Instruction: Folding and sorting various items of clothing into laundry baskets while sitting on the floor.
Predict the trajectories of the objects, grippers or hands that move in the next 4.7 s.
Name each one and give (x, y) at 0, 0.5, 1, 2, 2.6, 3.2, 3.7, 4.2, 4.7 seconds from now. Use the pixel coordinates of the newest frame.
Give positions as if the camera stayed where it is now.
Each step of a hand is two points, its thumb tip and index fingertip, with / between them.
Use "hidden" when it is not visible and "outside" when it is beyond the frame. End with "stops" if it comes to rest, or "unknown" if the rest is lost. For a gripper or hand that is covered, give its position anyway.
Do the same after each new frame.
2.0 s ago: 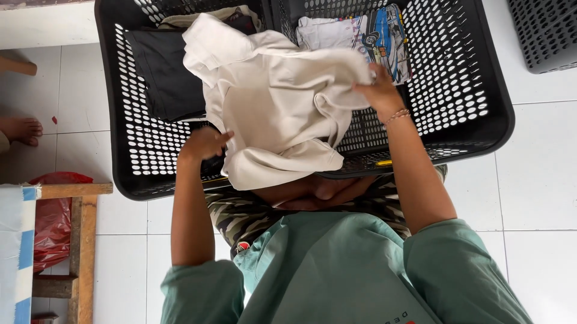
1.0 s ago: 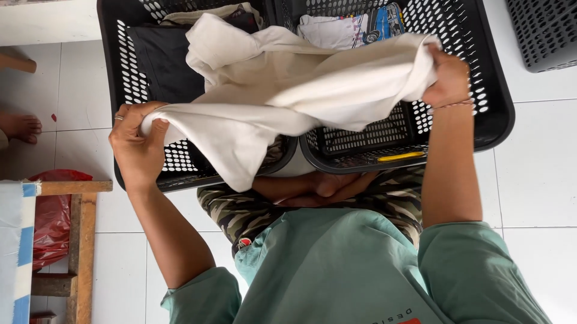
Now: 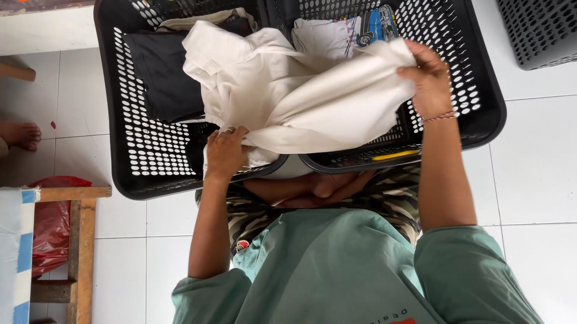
cream T-shirt: (284, 97) (309, 129) (298, 126) (300, 139) (334, 107) (337, 105) (320, 79) (293, 115) (281, 119)
left hand: (246, 147)/(243, 133) (264, 207)/(268, 182) (306, 90)/(305, 77) (311, 78)/(307, 74) outside (250, 50)/(253, 38) outside (246, 74)/(236, 58) (219, 128)/(210, 132)
right hand: (396, 76)/(401, 46) (433, 115)/(437, 104) (433, 125)/(434, 121) (469, 94)/(498, 80) (394, 66)/(403, 41) (484, 4)/(477, 18) outside (385, 51)/(382, 52) (348, 205)/(330, 164)

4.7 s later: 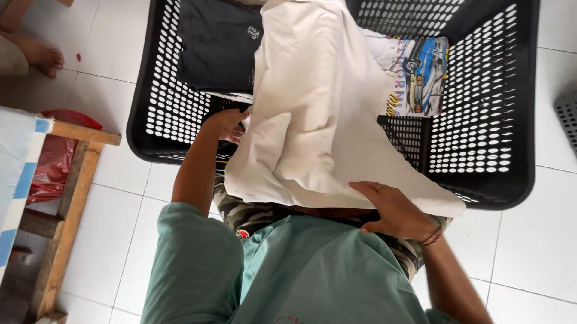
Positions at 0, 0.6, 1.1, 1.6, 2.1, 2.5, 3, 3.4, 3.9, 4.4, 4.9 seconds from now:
cream T-shirt: (311, 121) (298, 119) (307, 126) (306, 123) (298, 126) (290, 107) (300, 95) (309, 92) (308, 96) (303, 91) (303, 89)
left hand: (250, 113)/(239, 114) (189, 114)/(197, 110) (265, 132)/(258, 122) (240, 133)/(232, 118) (174, 110)/(174, 97) (117, 111)/(106, 99) (152, 38)/(148, 32) (229, 65)/(225, 46) (240, 130)/(232, 126) (208, 89)/(207, 87) (201, 82)/(202, 83)
right hand: (357, 229)/(351, 184) (357, 218)/(351, 183) (348, 213)/(344, 178) (323, 204)/(319, 163) (285, 185)/(285, 166) (395, 175)/(389, 165) (427, 130)/(437, 131) (428, 113)/(426, 115) (418, 133)/(412, 132) (416, 130)/(406, 126) (438, 112)/(445, 111)

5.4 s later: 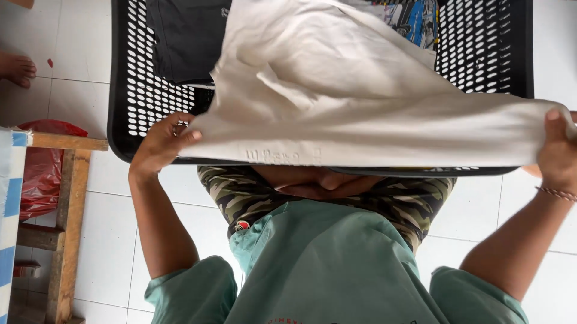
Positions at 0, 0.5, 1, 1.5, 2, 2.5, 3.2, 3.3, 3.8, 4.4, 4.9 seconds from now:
cream T-shirt: (325, 99) (318, 134) (320, 122) (323, 119) (323, 119) (314, 117) (305, 115) stops
left hand: (201, 135)/(197, 125) (207, 188)/(196, 184) (192, 174)/(193, 169) (282, 143)/(289, 119) (275, 106)/(276, 92) (248, 112)/(258, 91) (248, 109)/(232, 92) (246, 113)/(230, 105) (228, 80)/(221, 74) (215, 94)/(215, 88) (213, 140)/(225, 134)
right hand: (556, 109)/(564, 115) (510, 166)/(529, 164) (512, 174)/(538, 156) (380, 160)/(382, 152) (419, 135)/(419, 132) (376, 121)/(371, 115) (280, 96)/(281, 93) (281, 91)/(284, 88) (282, 88)/(297, 88) (305, 116)/(300, 101) (320, 140)/(298, 144)

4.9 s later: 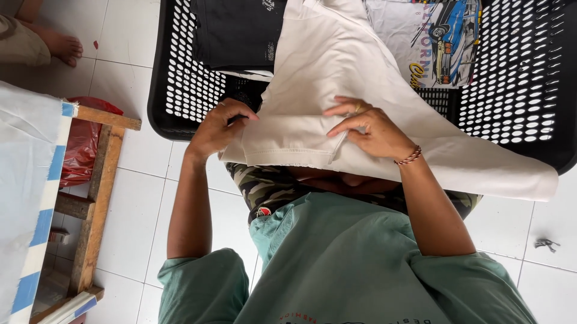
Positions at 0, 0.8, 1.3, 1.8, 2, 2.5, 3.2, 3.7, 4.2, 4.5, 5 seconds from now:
cream T-shirt: (338, 108) (345, 115) (363, 123) (376, 128) (386, 130) (370, 141) (349, 140) (339, 132) (339, 132) (332, 128) (330, 131)
left hand: (245, 126)/(257, 121) (318, 28)/(330, 2) (320, 5)/outside (315, 34)/(310, 26) (317, 62)/(318, 47) (331, 172)/(341, 159) (270, 57)/(258, 70) (240, 57)/(238, 63) (243, 92)/(242, 82) (244, 170)/(271, 143) (256, 174)/(270, 136)
right hand: (352, 136)/(330, 137) (371, 47)/(376, 29) (417, 78)/(416, 82) (472, 89)/(471, 80) (536, 90)/(524, 73) (525, 157)/(515, 141) (436, 113)/(431, 106) (398, 96)/(403, 100) (397, 102)/(391, 81) (359, 163)/(325, 146) (352, 141)/(336, 137)

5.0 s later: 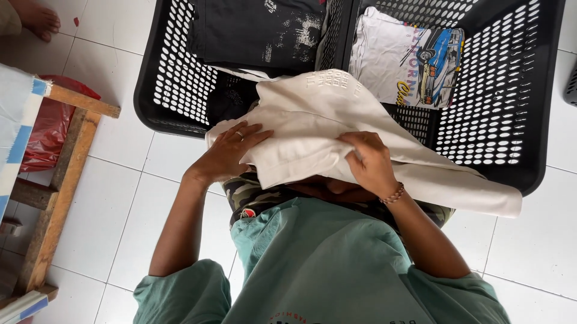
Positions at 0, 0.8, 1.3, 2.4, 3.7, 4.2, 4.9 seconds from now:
cream T-shirt: (329, 135) (336, 139) (360, 144) (358, 145) (418, 145) (335, 139) (319, 128)
left hand: (252, 170)/(270, 133) (261, 119)/(257, 107) (280, 124)/(280, 106) (491, 204)/(500, 162) (516, 257)/(569, 169) (293, 128)/(308, 124) (274, 126)/(264, 96)
right hand: (350, 147)/(336, 142) (352, 120)/(351, 126) (376, 134)/(380, 127) (526, 174)/(564, 168) (443, 132)/(442, 117) (323, 115)/(334, 86) (351, 139)/(355, 113)

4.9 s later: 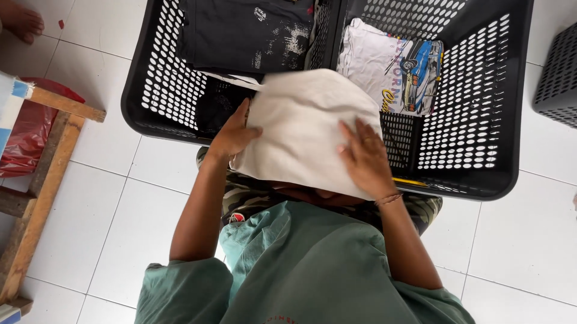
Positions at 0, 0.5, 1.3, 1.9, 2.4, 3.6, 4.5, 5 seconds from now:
cream T-shirt: (308, 133) (317, 133) (320, 138) (310, 95) (254, 17) (251, 26) stops
white T-shirt with blue car print: (392, 68) (392, 68) (392, 68) (392, 68) (392, 68) (402, 77) (393, 83) (382, 103)
left hand: (263, 130)/(254, 100) (268, 123)/(249, 116) (284, 126)/(270, 123) (240, 86)/(236, 71) (251, 15)/outside (277, 26)/(264, 3) (360, 132)/(374, 118) (381, 159)/(382, 158)
right hand: (340, 145)/(344, 119) (356, 248)/(320, 236) (388, 132)/(402, 115) (366, 99)/(397, 70) (285, 56)/(293, 22) (359, 111)/(362, 109) (395, 126)/(394, 122) (384, 120)/(390, 125)

